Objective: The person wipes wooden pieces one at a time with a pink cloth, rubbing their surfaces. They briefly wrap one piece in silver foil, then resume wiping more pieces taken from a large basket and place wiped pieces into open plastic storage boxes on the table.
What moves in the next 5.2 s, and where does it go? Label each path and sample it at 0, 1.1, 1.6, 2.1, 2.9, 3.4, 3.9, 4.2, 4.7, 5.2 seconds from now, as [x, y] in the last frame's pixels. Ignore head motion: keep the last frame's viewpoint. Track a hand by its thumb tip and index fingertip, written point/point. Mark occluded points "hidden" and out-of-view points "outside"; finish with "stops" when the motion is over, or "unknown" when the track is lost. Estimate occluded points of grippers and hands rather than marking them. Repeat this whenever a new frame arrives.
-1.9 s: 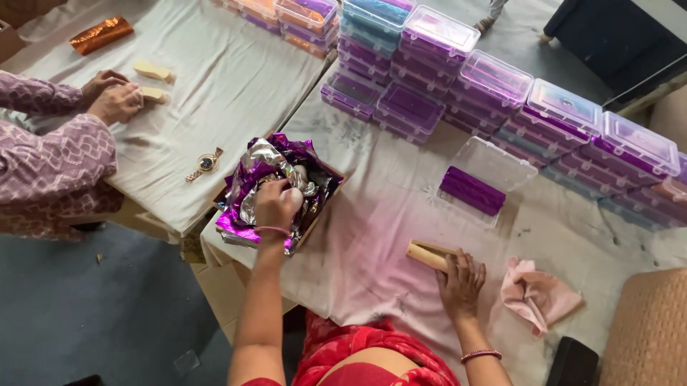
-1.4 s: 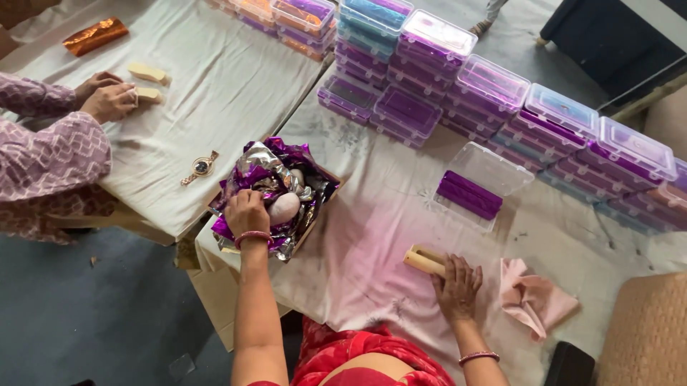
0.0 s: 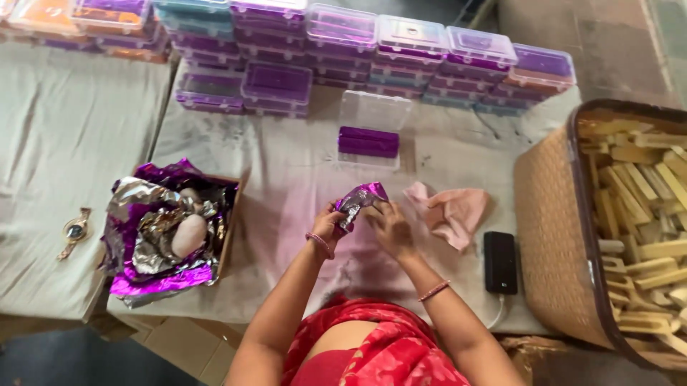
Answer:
rounded wooden piece: [372, 214] [380, 210] [402, 200] [358, 200] [353, 223] [361, 225] [369, 224] [366, 225] [363, 224] [361, 225]
purple and silver foil sheet: [359, 200] [343, 212] [342, 208] [350, 204] [356, 198] stops
left hand: [345, 213]/[345, 200] [333, 223]/[336, 208] [358, 241]/[343, 211] [360, 231]/[340, 201] [353, 241]/[336, 190] [360, 236]/[360, 215] [358, 233]/[361, 219] [356, 234]/[358, 218] [351, 232]/[354, 220] [353, 224]/[350, 218]
right hand: [368, 218]/[368, 207] [383, 223]/[389, 208] [391, 209]/[405, 195] [358, 216]/[365, 198] [365, 246]/[368, 199] [372, 243]/[366, 199] [387, 198]/[387, 174] [367, 230]/[372, 219] [370, 234]/[377, 229] [369, 224]/[371, 215]

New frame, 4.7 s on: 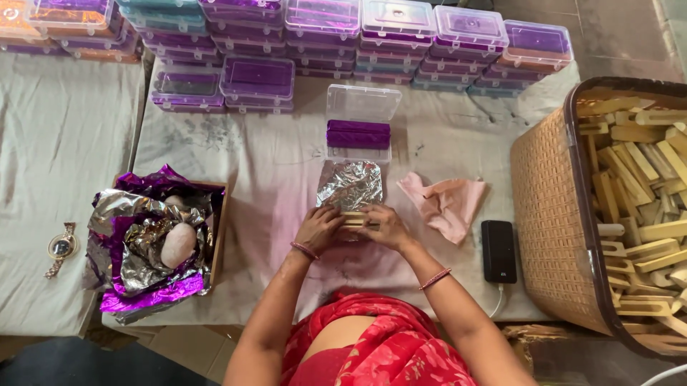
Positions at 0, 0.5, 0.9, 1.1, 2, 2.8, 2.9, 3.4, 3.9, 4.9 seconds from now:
left hand: [341, 228]/[343, 215] [343, 220]/[340, 214] [339, 224]/[341, 212] [339, 223]/[341, 212] [335, 212]/[336, 207] [337, 208]/[332, 204] [330, 204]/[329, 194] [316, 200]/[315, 195] [338, 220]/[339, 211] [348, 228]/[343, 201]
right hand: [360, 230]/[367, 224] [359, 219]/[360, 210] [365, 222]/[360, 210] [359, 232]/[362, 212] [372, 209]/[382, 205] [358, 218]/[351, 203] [357, 220]/[349, 204] [354, 214]/[346, 203] [359, 224]/[355, 207] [357, 216]/[352, 205]

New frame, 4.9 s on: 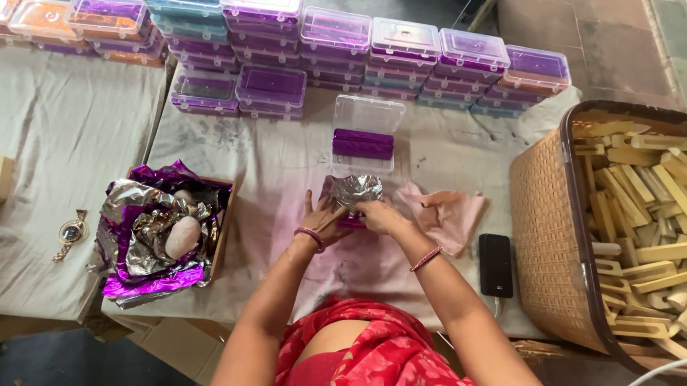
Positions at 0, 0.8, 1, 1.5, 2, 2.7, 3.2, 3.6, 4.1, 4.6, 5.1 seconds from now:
left hand: [352, 233]/[348, 206] [349, 235]/[354, 213] [343, 221]/[349, 213] [341, 213]/[348, 201] [340, 200]/[344, 192] [343, 205]/[338, 195] [341, 198]/[343, 192] [335, 196]/[340, 195] [335, 207]/[342, 197] [336, 208]/[343, 205] [334, 203]/[340, 202]
right hand: [361, 222]/[356, 211] [362, 226]/[353, 215] [367, 220]/[359, 213] [368, 211]/[356, 201] [370, 208]/[357, 199] [374, 195]/[364, 191] [365, 204]/[361, 192] [370, 205]/[362, 193] [369, 212]/[362, 201] [379, 209]/[368, 203] [369, 208]/[365, 192]

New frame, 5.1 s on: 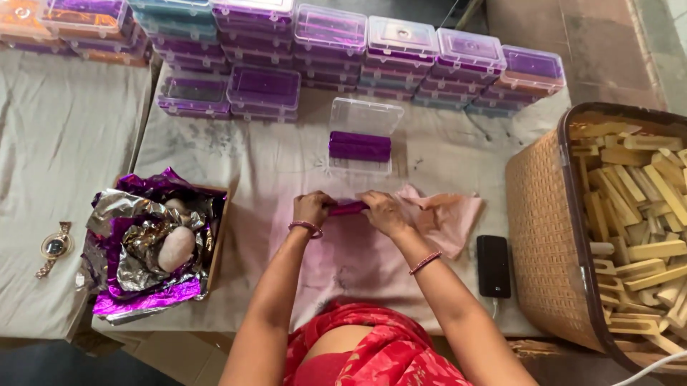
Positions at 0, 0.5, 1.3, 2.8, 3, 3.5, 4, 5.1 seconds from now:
purple and silver foil sheet: [347, 208] [344, 208] [361, 171] [362, 170] [359, 174] [362, 177] hidden hidden
clear plastic box with hinged lid: [362, 144] [362, 144] [362, 144] [362, 144] [359, 150] [360, 154] [361, 158] [178, 109]
left hand: [328, 206]/[335, 204] [328, 210]/[332, 206] [341, 176]/[348, 165] [346, 182]/[345, 167] [341, 172]/[330, 152] [316, 173]/[312, 174] [331, 204]/[319, 206] [170, 115]/[143, 136]
right hand: [364, 210]/[359, 195] [369, 212]/[358, 204] [388, 178]/[377, 167] [379, 183]/[377, 167] [377, 185]/[376, 167] [367, 152]/[385, 111] [366, 189]/[360, 177] [328, 245]/[326, 230]

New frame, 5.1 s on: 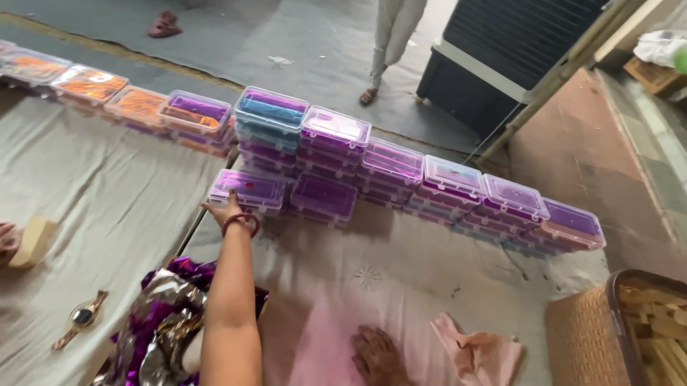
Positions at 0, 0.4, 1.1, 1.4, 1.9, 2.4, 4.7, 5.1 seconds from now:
clear plastic box with hinged lid: [248, 190] [266, 183] [279, 180] stops
left hand: [235, 190]/[204, 203] [253, 187]/[227, 192] [366, 280]/[339, 253] [346, 336]/[340, 293] [322, 340]/[320, 295] [311, 339]/[310, 292] [270, 306]/[277, 308] [343, 331]/[337, 313]
right hand: [357, 356]/[357, 338] [360, 365]/[359, 347] [387, 347]/[386, 337] [598, 346]/[600, 338] outside outside outside [603, 359]/[599, 342]

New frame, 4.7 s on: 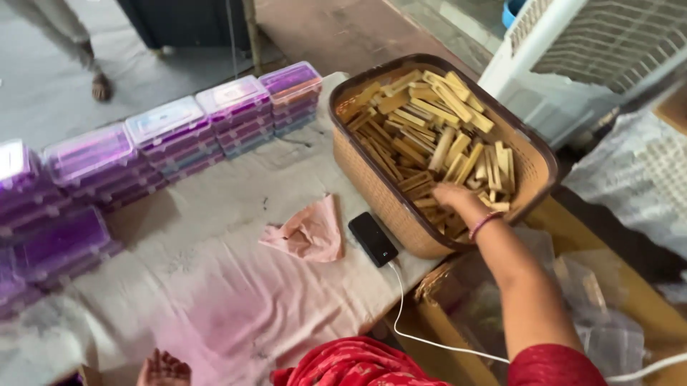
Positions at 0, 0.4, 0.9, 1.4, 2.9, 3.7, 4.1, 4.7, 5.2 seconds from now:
pink cloth: [307, 232] [307, 232] [307, 232] [298, 251] [257, 284] [281, 269] [283, 272] [293, 257] [264, 260]
grooved wooden piece: hidden [323, 182] [242, 309] [226, 312] [230, 318] [232, 303] [243, 300] stops
grooved wooden piece: hidden [321, 164] [256, 259] [251, 253] [251, 253] [251, 253] [251, 253] [260, 257] [259, 270]
left hand: [136, 363]/[148, 357] [195, 328]/[186, 317] [244, 315]/[238, 297] [242, 311]/[225, 292] [245, 309]/[239, 298] [246, 300]/[237, 291] [245, 295]/[235, 289] [254, 289]/[235, 274] [256, 298]/[238, 289]
right hand: [444, 182]/[439, 179] [364, 177]/[356, 168] [267, 270]/[255, 241] [299, 254]/[292, 245] [261, 296]/[250, 295] [269, 279]/[268, 268] [278, 285]/[272, 268] [304, 251]/[299, 237] [271, 264]/[267, 255]

